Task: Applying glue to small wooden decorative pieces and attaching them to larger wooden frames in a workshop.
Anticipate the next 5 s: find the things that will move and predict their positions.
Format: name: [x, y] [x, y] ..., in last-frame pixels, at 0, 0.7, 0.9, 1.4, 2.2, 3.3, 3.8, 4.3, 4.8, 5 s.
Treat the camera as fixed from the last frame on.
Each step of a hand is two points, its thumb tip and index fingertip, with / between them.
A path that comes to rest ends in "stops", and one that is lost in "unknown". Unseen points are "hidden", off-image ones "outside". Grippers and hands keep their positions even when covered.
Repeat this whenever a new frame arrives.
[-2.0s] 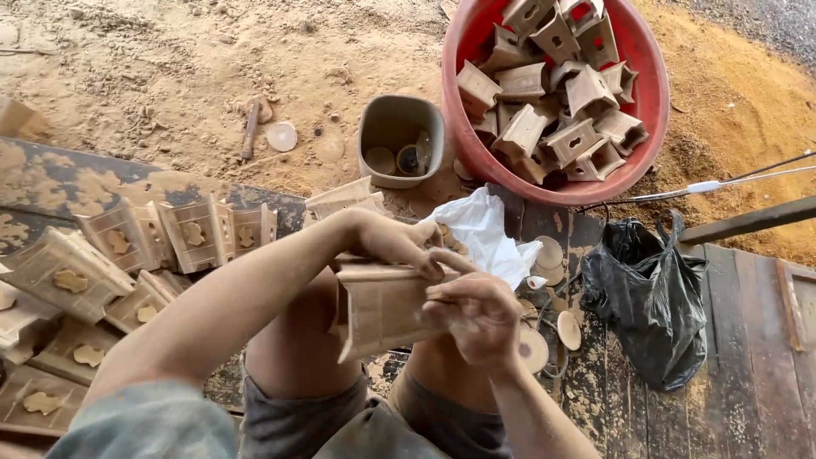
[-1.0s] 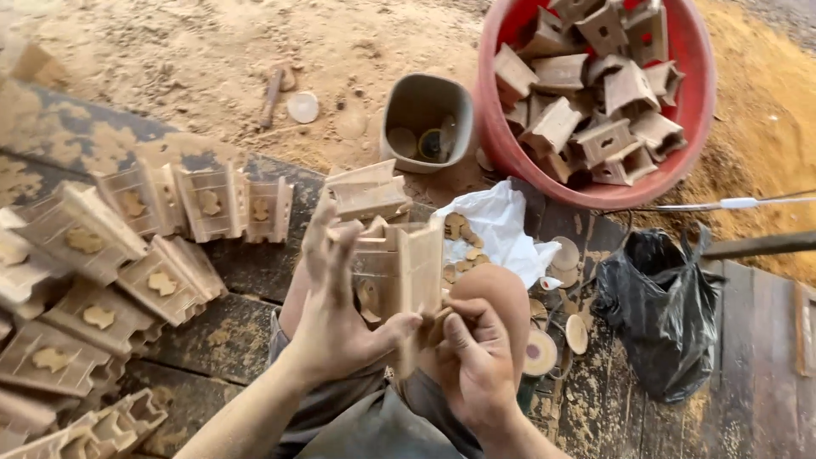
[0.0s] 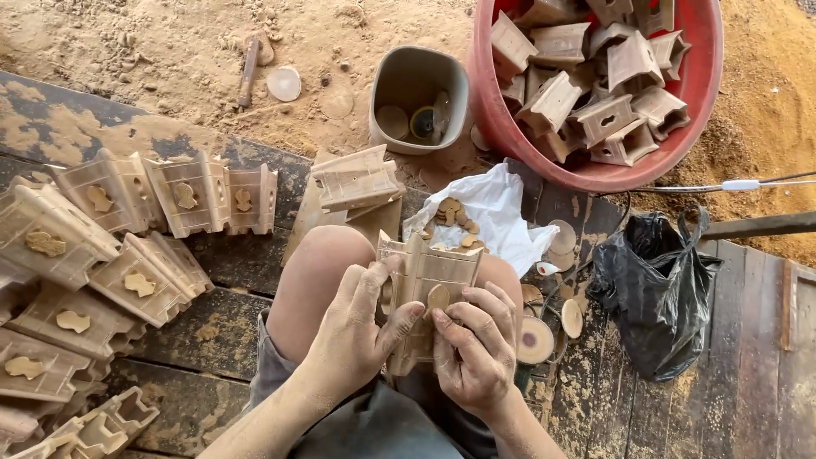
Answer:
hollow carved wooden frame: [427, 296] [431, 312] [430, 313] [427, 307] [428, 297] [410, 284] [447, 270] [447, 263] [438, 269] [437, 268]
small wooden ornament: [439, 298] [445, 337] [465, 338] [451, 335] [434, 326] [410, 292] [448, 287] [448, 275] [440, 280] [438, 278]
left hand: [415, 309]/[396, 257] [415, 350]/[391, 261] [409, 357]/[393, 269] [438, 357]/[417, 288] [414, 333]/[397, 268] [402, 293]/[385, 233] [437, 290]/[417, 193] [439, 274]/[420, 192] [433, 278]/[417, 203] [431, 277]/[415, 202]
right hand: [440, 322]/[434, 317] [438, 343]/[455, 339] [454, 333]/[482, 334] [429, 343]/[460, 346] [450, 328]/[450, 328] [407, 316]/[423, 274] [450, 309]/[462, 281] [456, 311]/[479, 264] [447, 302]/[458, 270] [445, 299]/[454, 270]

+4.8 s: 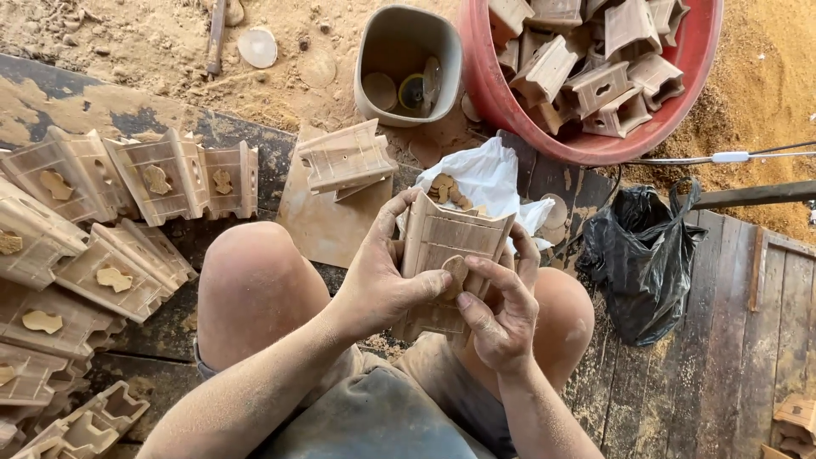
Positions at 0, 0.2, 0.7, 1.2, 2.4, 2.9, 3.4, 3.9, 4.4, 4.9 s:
hollow carved wooden frame: [450, 265] [449, 265] [447, 268] [445, 266] [402, 186] [398, 155] [401, 175] [397, 176] [404, 177] [406, 184]
small wooden ornament: [453, 277] [451, 275] [448, 278] [448, 276] [390, 204] [391, 160] [408, 179] [404, 200] [411, 204] [412, 211]
small white glue bottle: [540, 247] [540, 247] [540, 247] [540, 247] [541, 241] [616, 221] [634, 234] [483, 189] [483, 188] [484, 198]
left hand: [449, 278]/[425, 194] [447, 277]/[424, 192] [446, 278]/[421, 193] [447, 277]/[419, 191] [395, 201]/[368, 143] [386, 167]/[344, 105] [406, 172]/[363, 105] [402, 203]/[347, 118] [412, 203]/[355, 124] [410, 210]/[355, 132]
right hand: [459, 298]/[471, 265] [457, 295]/[466, 265] [456, 296]/[464, 266] [457, 310]/[478, 267] [533, 244]/[535, 241] [599, 222]/[605, 223] [577, 239]/[610, 250] [502, 200]/[491, 179] [497, 198]/[496, 181] [493, 206]/[514, 189]

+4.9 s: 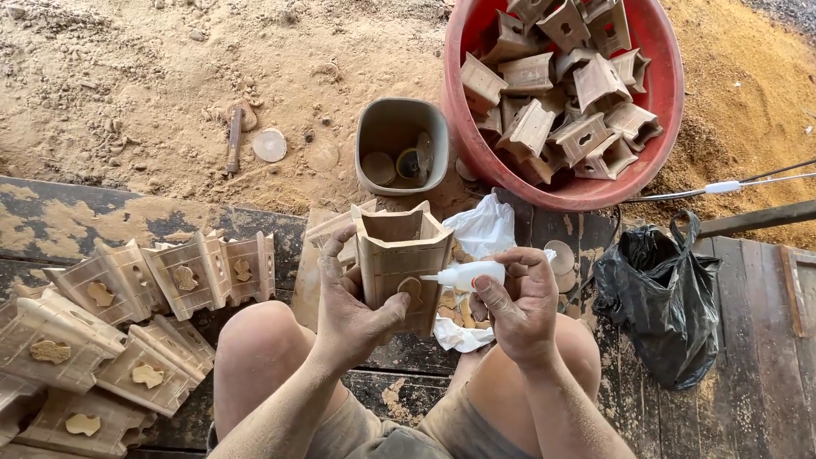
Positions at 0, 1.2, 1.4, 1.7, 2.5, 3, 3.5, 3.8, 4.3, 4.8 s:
small wooden ornament: [409, 293] [416, 300] [417, 301] [417, 301] [408, 283] [409, 284] [410, 282] [412, 281] [408, 276] [411, 259]
left hand: [407, 294]/[352, 229] [414, 302]/[365, 236] [414, 300]/[365, 235] [414, 300]/[365, 235] [405, 284]/[356, 233] [410, 283]/[361, 231] [409, 279]/[361, 230] [409, 280]/[360, 230] [404, 275]/[352, 232] [385, 269]/[345, 231]
right hand: [483, 281]/[501, 262] [482, 284]/[506, 268] [482, 285]/[505, 268] [480, 284]/[506, 265] [470, 286]/[499, 269] [472, 285]/[504, 272] [470, 284]/[508, 279] [472, 282]/[508, 275] [485, 279]/[512, 266] [467, 285]/[496, 275]

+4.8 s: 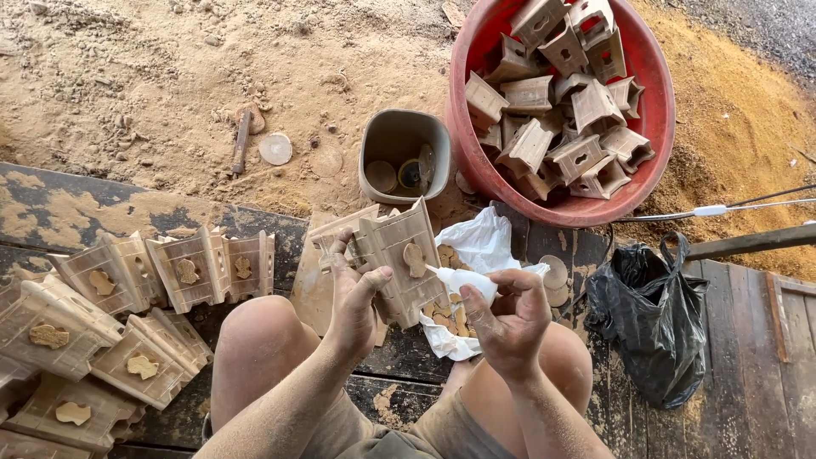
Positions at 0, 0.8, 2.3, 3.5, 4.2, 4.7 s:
hollow carved wooden frame: [402, 264] [399, 262] [397, 264] [420, 298] [440, 284] [563, 283]
small wooden ornament: [414, 260] [418, 256] [418, 257] [418, 298] [439, 284] [562, 284]
small white glue bottle: [467, 284] [449, 288] [446, 291] [584, 310] [540, 306] [540, 307]
left hand: [389, 268]/[352, 231] [386, 272]/[356, 230] [398, 268]/[360, 229] [396, 287]/[406, 253] [423, 270]/[426, 241] [553, 277]/[539, 245]
right hand: [468, 287]/[496, 279] [443, 296]/[465, 289] [436, 292]/[461, 297] [586, 312]/[592, 306] [549, 317]/[552, 293] [557, 342]/[625, 331]

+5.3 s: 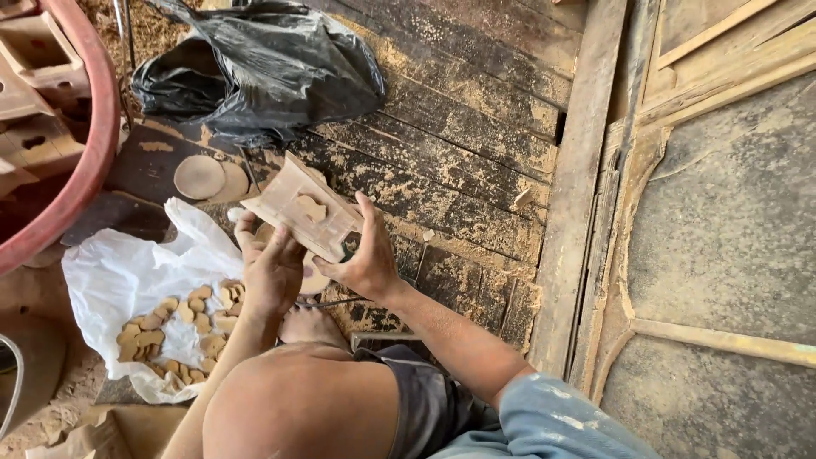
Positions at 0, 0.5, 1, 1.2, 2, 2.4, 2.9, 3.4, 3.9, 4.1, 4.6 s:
hollow carved wooden frame: [303, 209] [452, 170] [482, 214] [463, 230] hidden hidden hidden hidden hidden hidden hidden
small wooden ornament: [310, 208] [459, 167] [493, 215] [475, 230] hidden hidden hidden hidden hidden hidden hidden
hollow carved wooden frame: outside outside outside outside outside outside [49, 295] outside outside outside outside
left hand: [282, 230]/[257, 217] [257, 266]/[236, 249] [165, 350]/[145, 351] [156, 355]/[138, 358] outside outside outside outside outside outside outside
right hand: [315, 259]/[361, 191] [438, 199]/[492, 171] [479, 225]/[532, 217] [458, 223]/[512, 212] outside outside outside [195, 315]/[174, 317] [125, 340]/[104, 333] outside outside

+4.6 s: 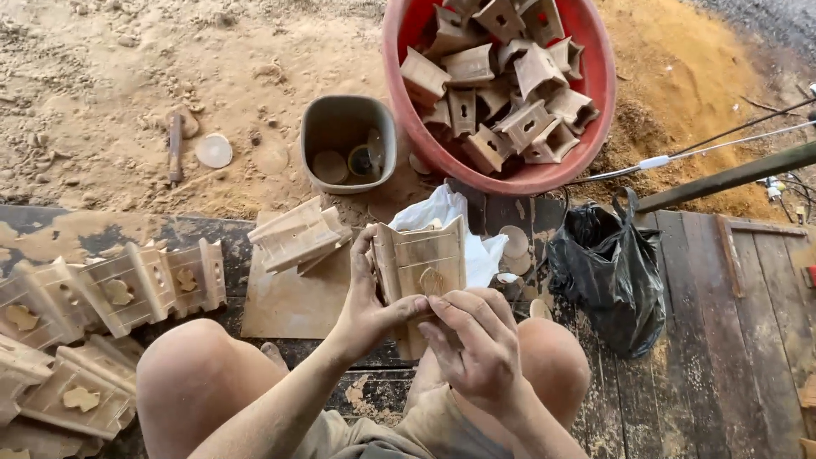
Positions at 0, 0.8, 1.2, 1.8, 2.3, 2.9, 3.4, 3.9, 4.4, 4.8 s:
small white glue bottle: [506, 278] [506, 278] [506, 278] [506, 278] [506, 278] [506, 278] [506, 278] [502, 276] [543, 242] [440, 232]
hollow carved wooden frame: [422, 280] [417, 283] [413, 284] [415, 282] [413, 282] [413, 282] [386, 256] [408, 254] [399, 262] [356, 276]
small wooden ornament: [432, 283] [422, 293] [420, 298] [422, 298] [422, 295] [418, 293] [366, 282] [400, 267] [403, 270] [369, 286]
left hand: [422, 302]/[380, 228] [405, 281]/[378, 227] [408, 288]/[375, 232] [413, 295]/[379, 230] [412, 292]/[381, 231] [410, 291]/[376, 227] [368, 276]/[341, 212] [406, 238]/[349, 202] [401, 265]/[354, 204] [358, 284]/[312, 216]
right hand: [426, 323]/[433, 302] [427, 318]/[435, 305] [427, 323]/[443, 296] [425, 320]/[436, 289] [429, 317]/[436, 288] [516, 289]/[527, 267] [561, 296]/[566, 276] [493, 280]/[503, 277] [529, 262]/[547, 240] [449, 244]/[442, 217]

